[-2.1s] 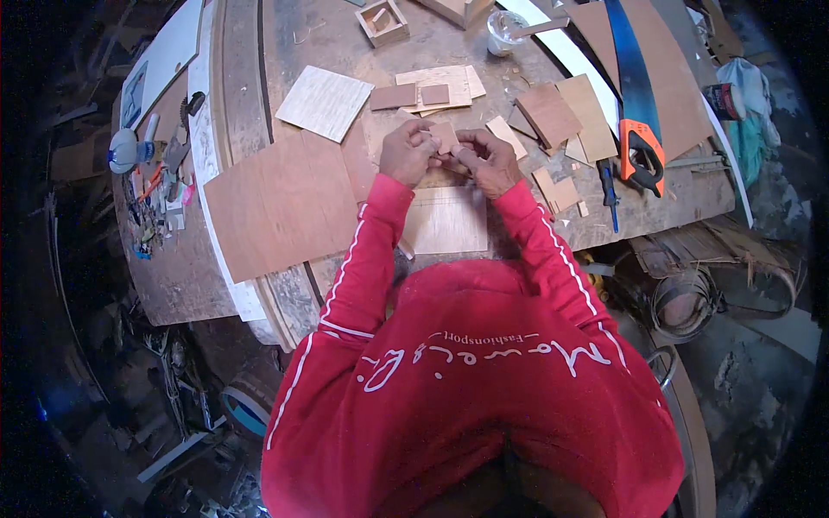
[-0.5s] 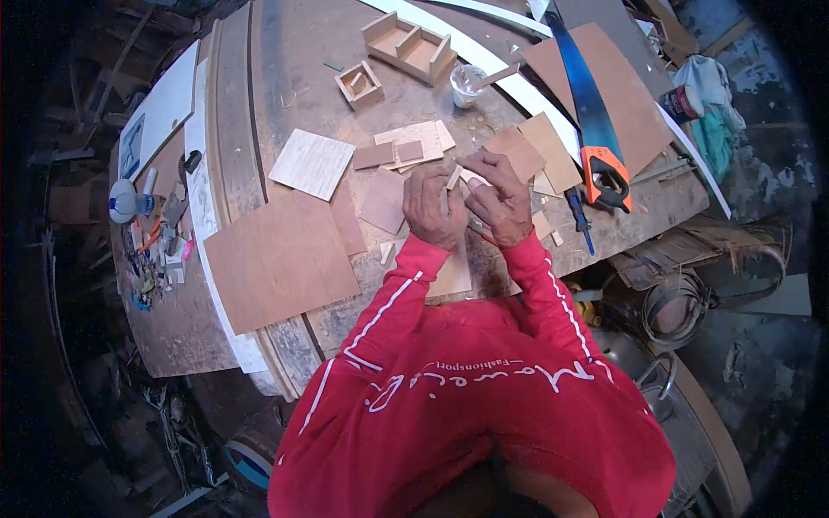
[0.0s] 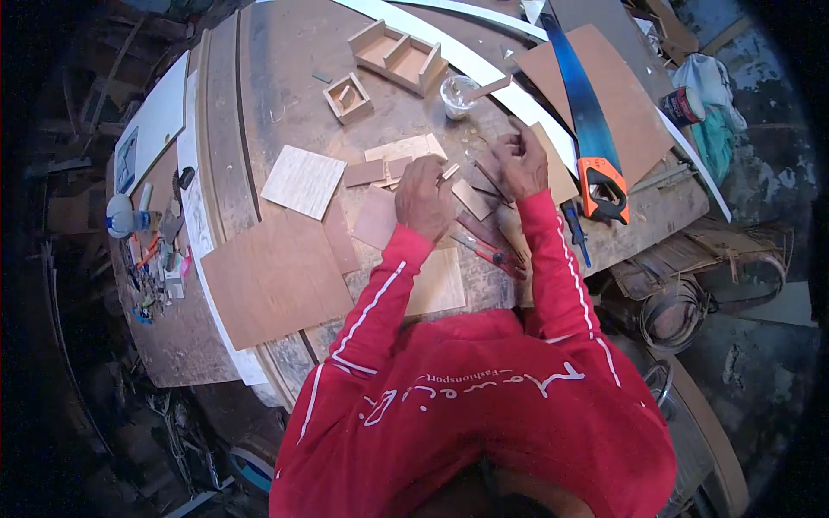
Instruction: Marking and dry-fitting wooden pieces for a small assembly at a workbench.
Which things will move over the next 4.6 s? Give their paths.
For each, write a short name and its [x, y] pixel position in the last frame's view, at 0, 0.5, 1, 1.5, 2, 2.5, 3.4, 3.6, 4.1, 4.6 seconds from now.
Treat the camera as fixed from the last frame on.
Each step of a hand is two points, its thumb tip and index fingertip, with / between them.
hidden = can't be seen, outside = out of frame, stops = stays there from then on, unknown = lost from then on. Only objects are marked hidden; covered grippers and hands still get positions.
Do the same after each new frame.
wooden glue spreader stick: [488, 88] [482, 90] [468, 85] [480, 84] [546, 122] [485, 170] [491, 190] [524, 125] [468, 94] [467, 94]
small brown plywood piece: [448, 172] hidden hidden hidden [443, 143] [441, 156] [434, 156] [447, 159] hidden hidden
left hand: [443, 180]/[440, 170] [442, 152]/[442, 139] [443, 144]/[442, 141] [444, 139]/[440, 134] [441, 146]/[438, 138] [433, 155]/[437, 155] [430, 154]/[428, 150] [444, 158]/[430, 125] [446, 150]/[446, 108] [442, 154]/[444, 110]
right hand: [492, 145]/[509, 122] [497, 83]/[495, 90] [472, 84]/[474, 84] [496, 67]/[494, 74] [552, 157]/[547, 147] [513, 197]/[503, 174] [522, 204]/[516, 185] [540, 144]/[536, 142] [484, 90]/[485, 89] [474, 86]/[479, 81]

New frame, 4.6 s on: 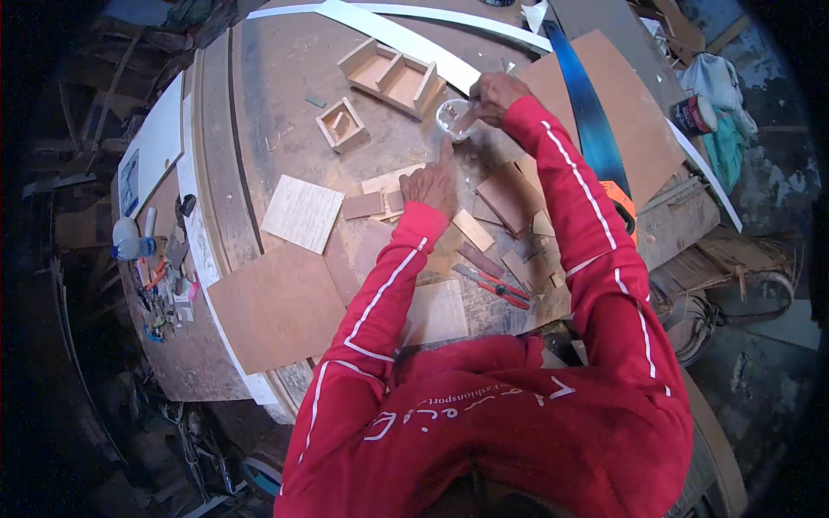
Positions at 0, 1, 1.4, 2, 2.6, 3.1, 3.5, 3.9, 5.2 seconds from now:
wooden glue spreader stick: [466, 119] [494, 181] [499, 173] [490, 194] [493, 192] [482, 205] [486, 209] [498, 227] [534, 270]
small brown plywood piece: hidden [445, 172] [443, 178] [434, 181] [439, 189] [436, 190] [435, 198] [434, 207] [451, 287]
left hand: [442, 182]/[443, 135] [433, 171]/[444, 164] [430, 178]/[438, 169] [419, 181]/[428, 172] [428, 190]/[436, 177] [422, 190]/[429, 176] [421, 195]/[426, 181] [423, 207]/[424, 190] [437, 287]/[433, 250]
right hand: [473, 108]/[479, 101] [532, 209]/[523, 191] [532, 208]/[526, 189] [528, 233]/[520, 215] [522, 230]/[515, 209] [516, 239]/[508, 218] [523, 242]/[511, 223] [535, 255]/[526, 236] [516, 296]/[518, 295]

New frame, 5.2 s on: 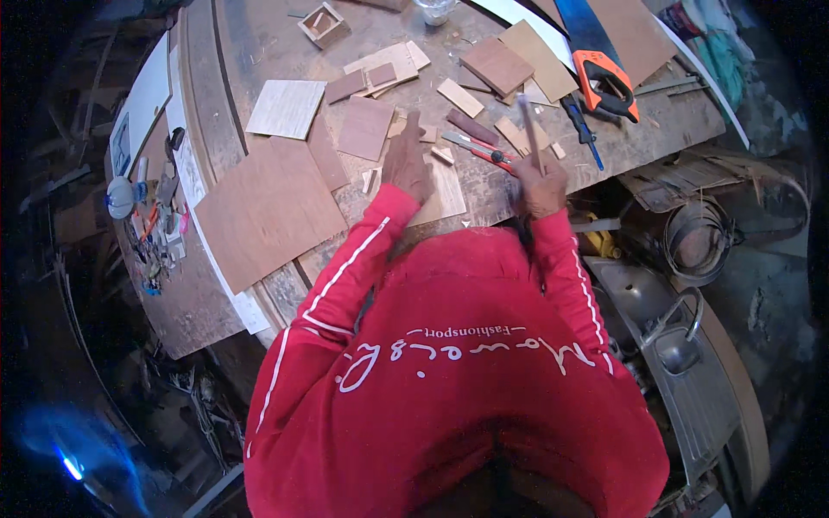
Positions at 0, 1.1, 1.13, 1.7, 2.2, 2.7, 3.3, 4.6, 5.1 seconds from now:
wooden glue spreader stick: [531, 133] [466, 149] [466, 149] [461, 154] [460, 154] [461, 155] [477, 151] [512, 107] [490, 83]
small brown plywood piece: [381, 75] [381, 75] [381, 75] [381, 75] [381, 75] [381, 75] [381, 75] hidden [398, 77]
left hand: [427, 161]/[418, 115] [443, 169]/[408, 140] [443, 169]/[408, 140] [442, 169]/[408, 138] [441, 168]/[406, 136] [443, 170]/[407, 138] [444, 168]/[409, 136] [384, 81]/[383, 66] [395, 70]/[404, 70]
right hand: [514, 162]/[517, 164] [457, 166]/[460, 168] [457, 166]/[460, 168] [454, 178]/[459, 170] [451, 180]/[457, 173] [452, 180]/[457, 173] [466, 181]/[473, 168] [515, 130]/[496, 139] [505, 103]/[477, 109]

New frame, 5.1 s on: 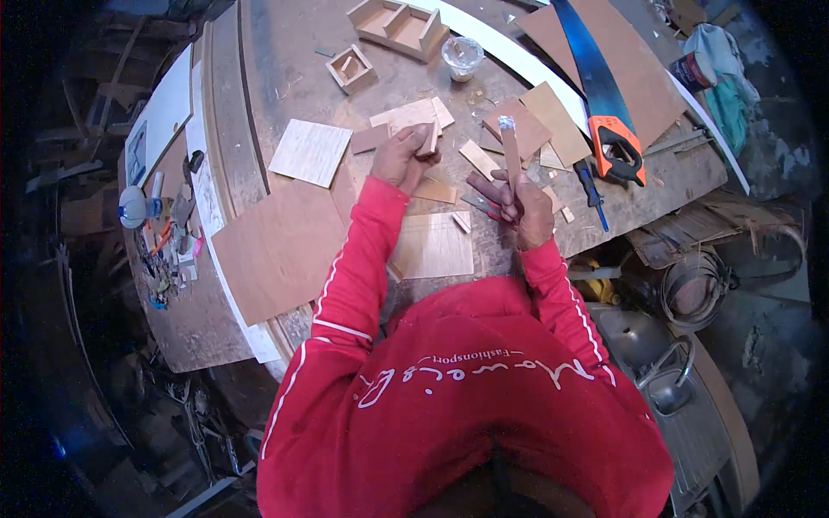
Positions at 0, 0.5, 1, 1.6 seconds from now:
wooden glue spreader stick: [512, 153] [498, 134] [518, 133] [517, 141]
small brown plywood piece: [425, 139] [452, 154] [478, 170] [473, 179]
left hand: [422, 130]/[430, 130] [434, 140]/[442, 141] [475, 172]/[467, 161] [474, 183]/[469, 172]
right hand: [524, 175]/[497, 177] [483, 163]/[476, 165] [498, 160]/[493, 158] [494, 165]/[490, 160]

